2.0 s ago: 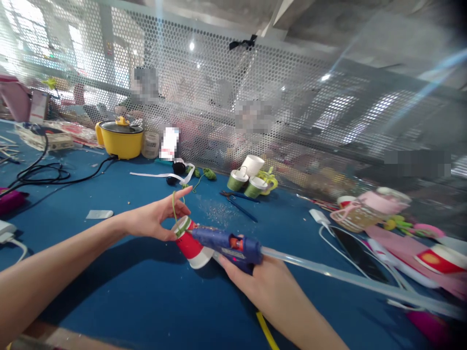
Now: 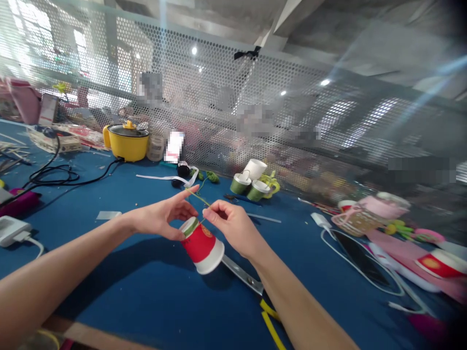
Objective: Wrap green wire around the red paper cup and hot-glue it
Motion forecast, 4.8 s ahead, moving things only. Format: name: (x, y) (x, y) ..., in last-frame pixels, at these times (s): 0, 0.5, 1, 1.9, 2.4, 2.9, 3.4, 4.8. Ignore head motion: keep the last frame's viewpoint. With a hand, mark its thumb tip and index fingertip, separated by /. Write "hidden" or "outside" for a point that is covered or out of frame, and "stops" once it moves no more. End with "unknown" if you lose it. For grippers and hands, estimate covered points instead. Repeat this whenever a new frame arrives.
green wire: (201, 200) (204, 202) (204, 204) (197, 207) (195, 208) (195, 207) (194, 208) (189, 214)
left hand: (184, 242)/(200, 187) (188, 247)/(206, 187) (190, 247)/(205, 192) (192, 236)/(200, 198) (190, 232)/(196, 197) (192, 232)/(197, 199) (191, 232)/(196, 200) (194, 245)/(201, 196)
right hand: (202, 209)/(209, 220) (201, 210)/(208, 222) (203, 211)/(207, 222) (197, 219)/(197, 226) (195, 220)/(195, 228) (195, 220)/(195, 227) (195, 220)/(195, 228) (233, 221)/(233, 219)

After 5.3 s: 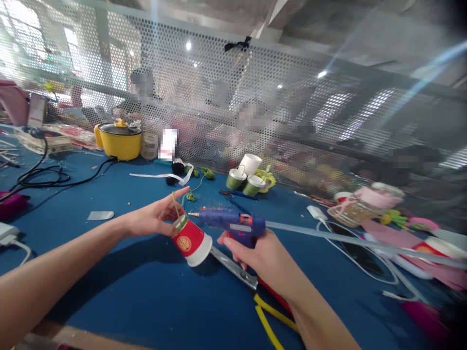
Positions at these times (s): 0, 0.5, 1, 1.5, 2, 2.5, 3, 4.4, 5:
blue hot glue gun: (233, 223) (224, 239) (226, 237) (226, 240) (229, 235) (224, 244) (229, 234) (227, 231) (237, 219)
right hand: (223, 234)/(220, 235) (219, 245)/(211, 244) (223, 244)/(216, 248) (223, 244)/(217, 251) (229, 240)/(219, 246) (222, 246)/(218, 254) (228, 240)/(219, 244) (228, 237)/(220, 242) (227, 230)/(229, 235)

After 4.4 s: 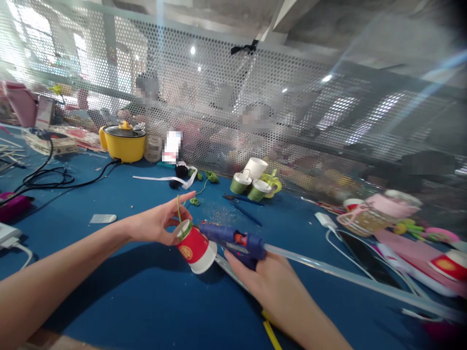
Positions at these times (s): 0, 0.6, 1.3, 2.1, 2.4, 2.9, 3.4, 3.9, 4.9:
blue hot glue gun: (233, 240) (244, 227) (242, 226) stops
green wire: (179, 209) (178, 205) (177, 204) (198, 202) (198, 204) (197, 206) stops
left hand: (180, 244)/(196, 194) (178, 240)/(192, 191) (177, 242)/(192, 189) (179, 245)/(195, 191) (180, 247)/(198, 190) (179, 246)/(199, 193) (182, 212)/(187, 200) (186, 209)/(177, 210) (185, 238)/(193, 220)
right hand: (235, 246)/(225, 251) (233, 238)/(235, 243) (199, 211)/(198, 216) (194, 210)/(204, 222) (193, 211)/(202, 223) (195, 212)/(201, 225) (200, 207)/(206, 221) (198, 211)/(205, 223) (194, 213)/(198, 223)

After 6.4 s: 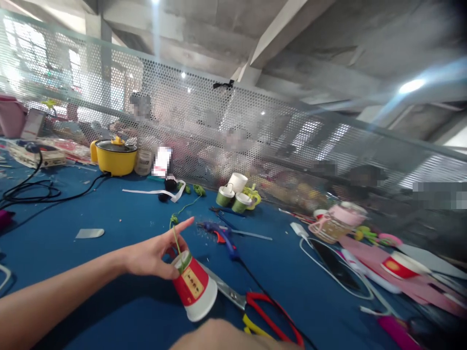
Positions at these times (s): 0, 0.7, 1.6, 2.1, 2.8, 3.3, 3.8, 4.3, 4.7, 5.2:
red paper cup: (193, 286) (178, 286) (181, 252) (176, 246) (176, 248) stops
blue hot glue gun: (220, 233) (220, 233) (220, 230) (212, 248) (207, 254) (209, 250) (210, 251) (213, 247) (211, 247) (205, 258)
green wire: (177, 239) (175, 235) (165, 219) (163, 214) stops
left hand: (179, 278)/(192, 220) (180, 271)/(191, 218) (169, 246)/(179, 198) (168, 241)/(174, 196) (167, 242)/(176, 198) (164, 245)/(176, 197) (164, 246)/(176, 197) (162, 248)/(180, 201) stops

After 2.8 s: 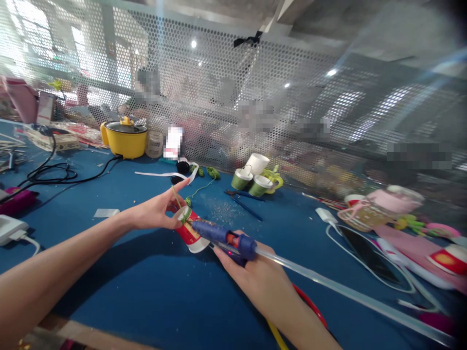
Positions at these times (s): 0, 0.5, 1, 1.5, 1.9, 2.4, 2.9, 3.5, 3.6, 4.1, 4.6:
blue hot glue gun: (226, 239) (229, 236) (230, 237) (233, 232) (232, 233) (224, 243) (233, 229) (229, 238) (224, 242) (231, 234) hidden
left hand: (182, 225)/(190, 181) (179, 228)/(190, 180) (179, 229)/(191, 179) (177, 231)/(195, 184) (178, 232)/(195, 184) (178, 230)/(194, 182) (177, 232)/(196, 184) stops
right hand: (221, 243)/(218, 245) (225, 240)/(219, 242) (225, 242)/(217, 244) (224, 237)/(219, 238) (228, 238)/(221, 241) (222, 247)/(215, 250) (225, 235)/(220, 234) (223, 245)/(218, 244) (220, 247)/(217, 247) (220, 240)/(217, 241) unknown

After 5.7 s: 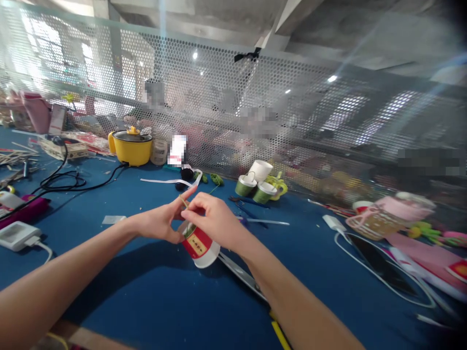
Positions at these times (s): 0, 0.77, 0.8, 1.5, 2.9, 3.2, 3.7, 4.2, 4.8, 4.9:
red paper cup: (199, 245) (206, 249) (206, 249) (208, 250) (201, 246) (205, 248) (213, 265) (211, 261) (207, 251) (206, 249)
blue hot glue gun: hidden hidden hidden (242, 226) (242, 226) (242, 226) (242, 226) (237, 224) (256, 222) (257, 228)
green wire: (185, 203) (204, 204) (204, 204) (204, 206) (198, 210) (200, 209) (185, 204) (188, 227) (183, 218) (183, 217)
left hand: (184, 240)/(197, 186) (187, 247)/(203, 189) (187, 247)/(203, 189) (190, 252)/(204, 190) (195, 239)/(200, 198) (198, 243)/(201, 198) (200, 260)/(213, 211) (196, 255)/(207, 199) (193, 247)/(203, 194) (192, 245)/(201, 192)
right hand: (185, 212)/(189, 221) (204, 211)/(209, 221) (204, 212)/(209, 221) (206, 215)/(211, 226) (200, 222)/(201, 227) (205, 217)/(204, 225) (174, 185)/(177, 191) (244, 228)/(251, 233) (242, 230)/(244, 237) (240, 238)/(239, 243)

